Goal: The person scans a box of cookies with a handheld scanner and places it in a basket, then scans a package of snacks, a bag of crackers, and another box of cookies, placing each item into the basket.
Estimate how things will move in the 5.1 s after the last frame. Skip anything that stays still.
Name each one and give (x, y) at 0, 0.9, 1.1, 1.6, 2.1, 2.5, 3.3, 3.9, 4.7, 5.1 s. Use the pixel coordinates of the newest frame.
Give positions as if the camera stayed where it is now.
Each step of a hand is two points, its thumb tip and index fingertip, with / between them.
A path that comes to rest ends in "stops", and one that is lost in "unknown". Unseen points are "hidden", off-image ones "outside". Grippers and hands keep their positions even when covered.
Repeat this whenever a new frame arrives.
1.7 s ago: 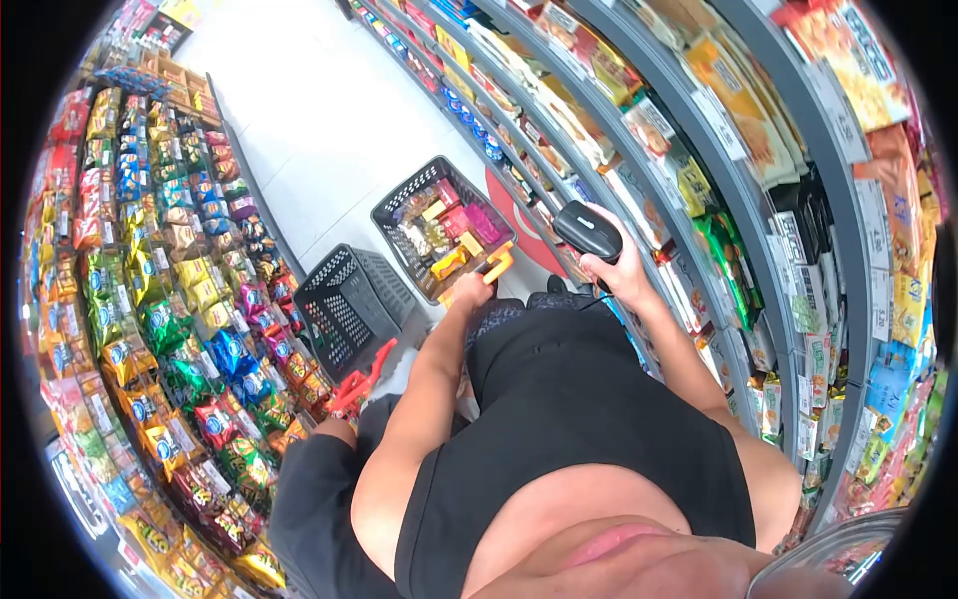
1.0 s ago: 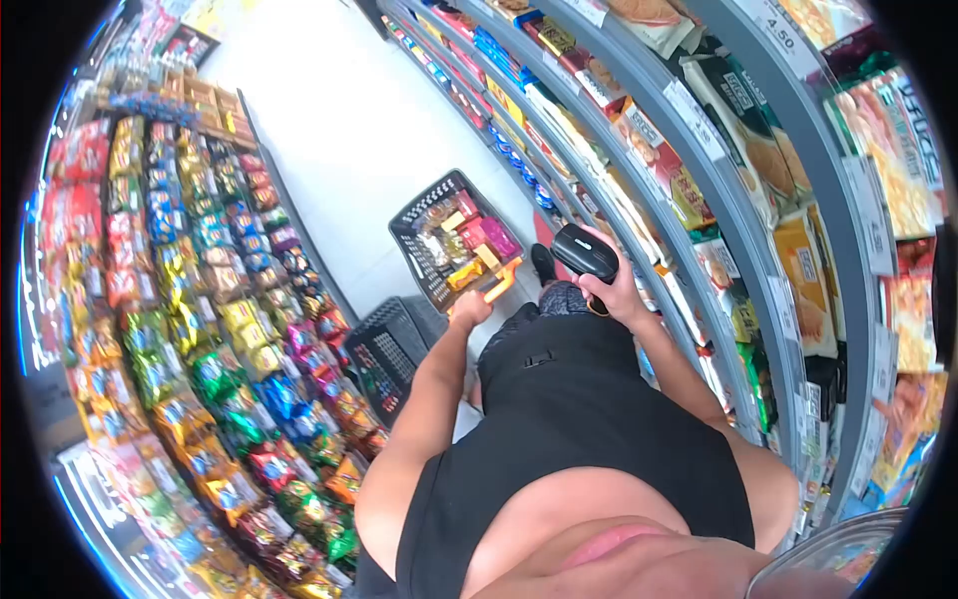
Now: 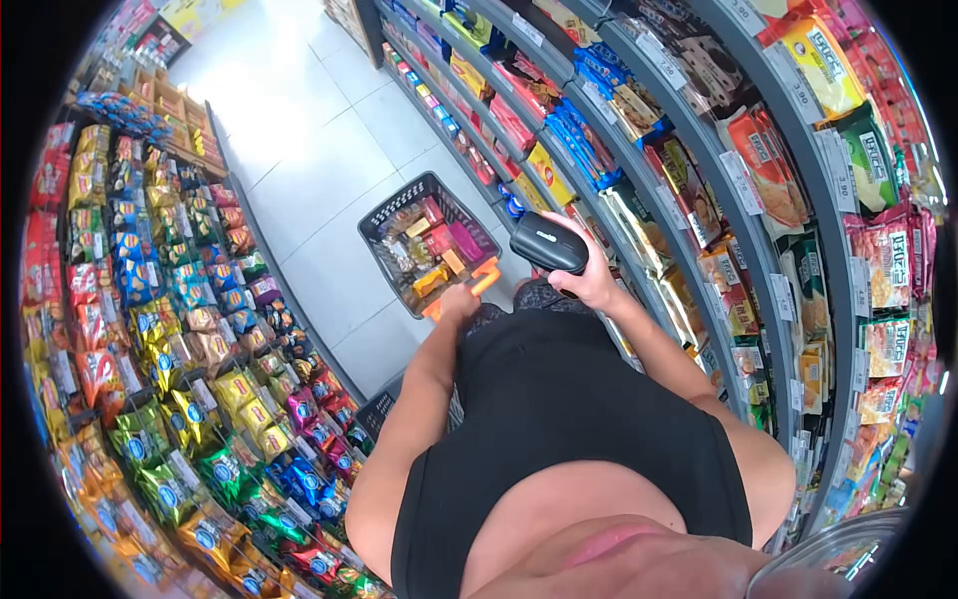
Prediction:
black handheld barcode scanner: (549, 244) (461, 49) (441, 26) (358, 5) outside outside outside stops
black shopping basket with orange handle, filled with snacks: (428, 244) (372, 144) (360, 130) (331, 96) (321, 57) (311, 34) (295, 21) stops
left hand: (473, 297)/(467, 296) (397, 192)/(391, 195) (385, 178)/(381, 181) (349, 133)/(345, 137) (327, 84)/(325, 90) (314, 59)/(311, 65) (304, 36)/(300, 41) (306, 42)/(300, 48) (293, 39)/(293, 40) (301, 48)/(295, 53)
right hand: (548, 279)/(545, 216) (455, 63)/(460, 40) (435, 36)/(442, 21) (352, 14)/outside outside outside outside outside outside outside

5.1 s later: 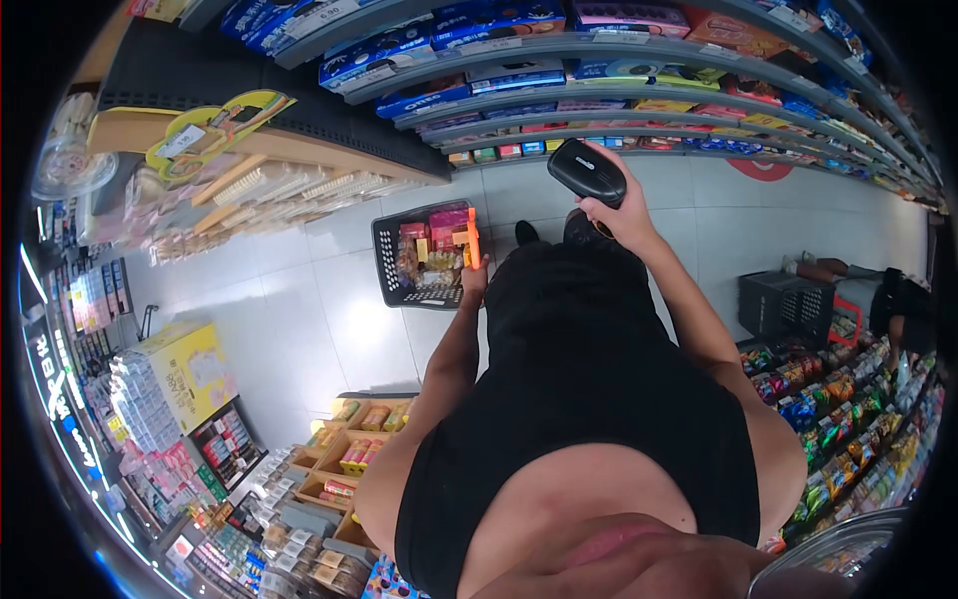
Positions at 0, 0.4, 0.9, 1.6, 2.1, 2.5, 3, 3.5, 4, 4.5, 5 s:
black handheld barcode scanner: (587, 172) (564, 169) (534, 171) (533, 173) (581, 174) (652, 164) (717, 161) (745, 172) (724, 153) (668, 122) (642, 107)
black shopping basket with orange handle, filled with snacks: (427, 255) (413, 248) (402, 249) (402, 258) (421, 252) (463, 240) (518, 234) (534, 239) (521, 238) (479, 235) (443, 218)
left hand: (486, 256)/(483, 268) (482, 259)/(474, 267) (478, 263)/(474, 272) (475, 262)/(473, 270) (476, 263)/(474, 271) (477, 264)/(462, 266) (487, 256)/(461, 267) (499, 252)/(456, 264) (506, 254)/(458, 264) (502, 254)/(460, 265) (483, 252)/(476, 261)
right hand: (583, 200)/(588, 143) (558, 197)/(568, 144) (528, 201)/(536, 149) (530, 206)/(531, 149) (575, 204)/(582, 150) (646, 192)/(650, 144) (715, 186)/(713, 142) (743, 193)/(743, 152) (723, 176)/(719, 132) (668, 147)/(663, 105) (634, 130)/(643, 91)

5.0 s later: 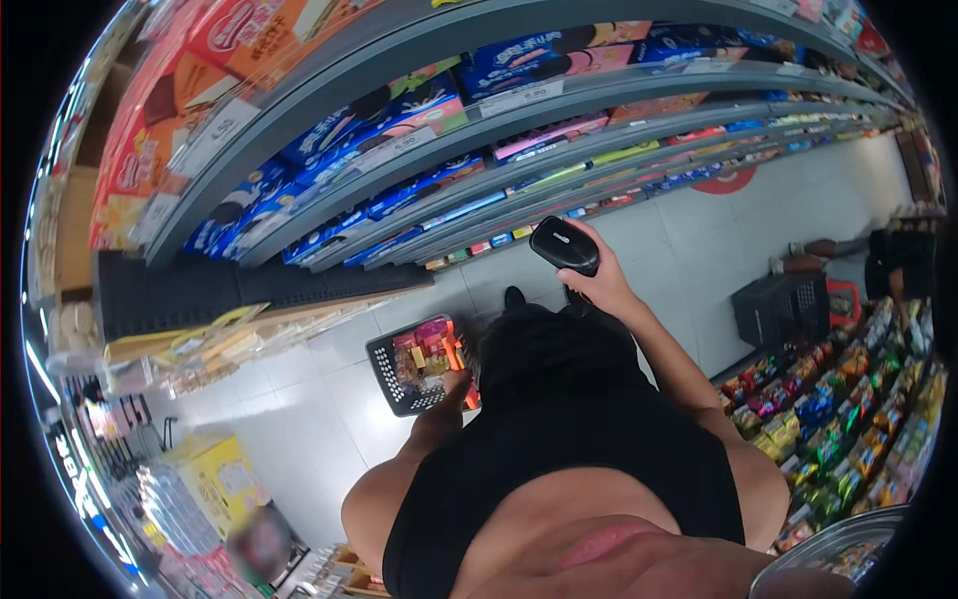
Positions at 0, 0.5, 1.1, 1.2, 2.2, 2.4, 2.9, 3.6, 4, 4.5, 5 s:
black handheld barcode scanner: (564, 246) (608, 266) (672, 238) (686, 240) (734, 213) (734, 214) (736, 222) (736, 227) (734, 225) (738, 221) (729, 223)
black shopping basket with orange handle, filled with snacks: (421, 364) (426, 360) (484, 364) (495, 364) (617, 337) (693, 323) stops
blue and white Oreo cookie box: (546, 183) (546, 183) (546, 183) (546, 183) (546, 183) (546, 183) (546, 183) (546, 183) (554, 173) (565, 190) (583, 226)
left hand: (470, 365)/(466, 372) (473, 370)/(468, 378) (478, 351)/(470, 360) (479, 347)/(470, 357) (535, 299)/(511, 293) (542, 254)/(514, 243) (530, 184)/(509, 171) (533, 179)/(507, 164) (534, 188)/(508, 174) (556, 207)/(539, 202) (580, 237)/(601, 227)
right hand: (559, 276)/(565, 223) (595, 292)/(612, 245) (673, 277)/(667, 207) (687, 277)/(681, 210) (738, 239)/(727, 191) (739, 239)/(728, 192) (738, 247)/(731, 201) (737, 250)/(731, 207) (735, 249)/(729, 205) (739, 242)/(735, 201) (735, 240)/(720, 200)

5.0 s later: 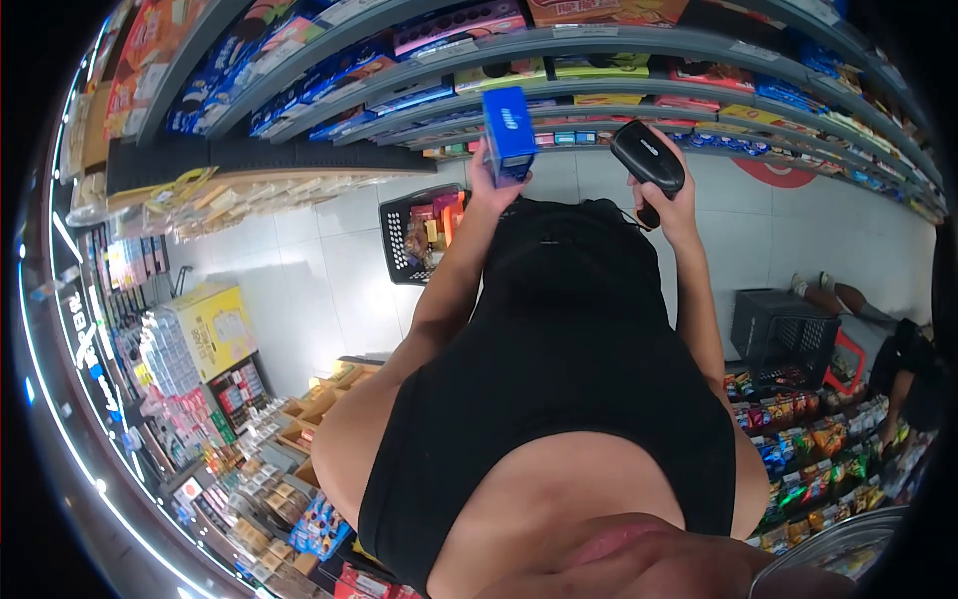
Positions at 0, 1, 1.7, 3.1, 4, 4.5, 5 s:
black handheld barcode scanner: (647, 159) hidden (612, 191) (629, 144) (503, 115) (489, 123) (556, 172)
blue and white Oreo cookie box: (507, 132) (500, 110) (530, 144) (536, 137) (413, 109) (387, 127) (425, 175)
left hand: (487, 140)/(520, 135) (542, 123)/(566, 129) (498, 153)/(541, 156) (503, 76)/(539, 72) (470, 68)/(450, 126) (426, 93)/(418, 133) (471, 111)/(477, 148)

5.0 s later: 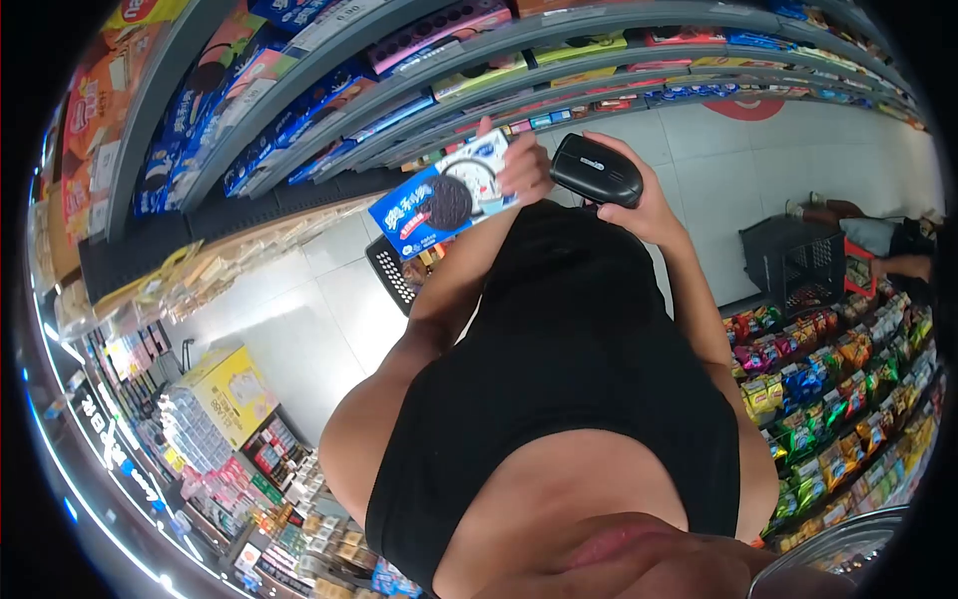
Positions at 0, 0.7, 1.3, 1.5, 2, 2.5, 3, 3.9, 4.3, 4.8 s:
black handheld barcode scanner: (596, 171) (677, 244) (699, 220) (683, 206) (618, 147) (558, 137) (555, 139) (694, 190) (757, 244) (801, 220)
black shopping basket with orange handle, filled with snacks: (404, 270) (404, 270) (404, 270) (404, 270) (404, 270) (404, 270) (404, 270) (432, 241) (457, 226) (488, 204)
blue and white Oreo cookie box: (443, 196) (551, 167) (538, 155) (508, 135) (465, 92) (479, 76) stops
left hand: (483, 119)/(501, 159) (555, 200)/(583, 174) (517, 185)/(538, 179) (509, 172)/(503, 173) (459, 118)/(436, 107) (446, 93)/(436, 90) (444, 128)/(437, 120) (462, 205)/(465, 213) (511, 198)/(509, 206) (543, 199)/(539, 209)
right hand: (595, 212)/(590, 134) (676, 277)/(673, 215) (695, 252)/(696, 194) (679, 237)/(680, 183) (613, 176)/(616, 124) (549, 160)/(564, 112) (545, 162)/(563, 113) (686, 218)/(696, 166) (748, 267)/(761, 225) (799, 233)/(803, 205)

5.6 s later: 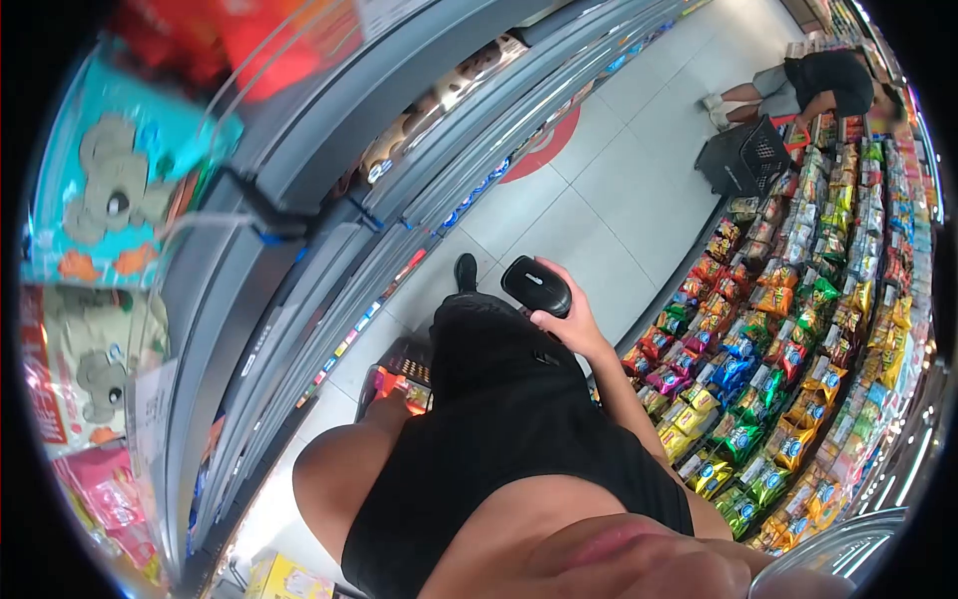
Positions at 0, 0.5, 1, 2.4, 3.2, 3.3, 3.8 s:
black handheld barcode scanner: (536, 288) (600, 227) (706, 183) (760, 80) (793, 85) (794, 86) (788, 66)
black shopping basket with orange handle, filled with snacks: (397, 383) (407, 368) (461, 334) (556, 201) (600, 170) (619, 159) (636, 135)
left hand: (400, 349)/(406, 354) (413, 359)/(420, 362) (486, 333)/(491, 335) (572, 169)/(578, 177) (634, 149)/(625, 146) (660, 146)/(649, 144) (675, 126)/(667, 128)
right hand: (529, 317)/(536, 264) (600, 252)/(595, 206) (710, 205)/(699, 167) (766, 83)/(752, 75) (798, 92)/(786, 76) (800, 93)/(787, 78) (794, 72)/(782, 63)

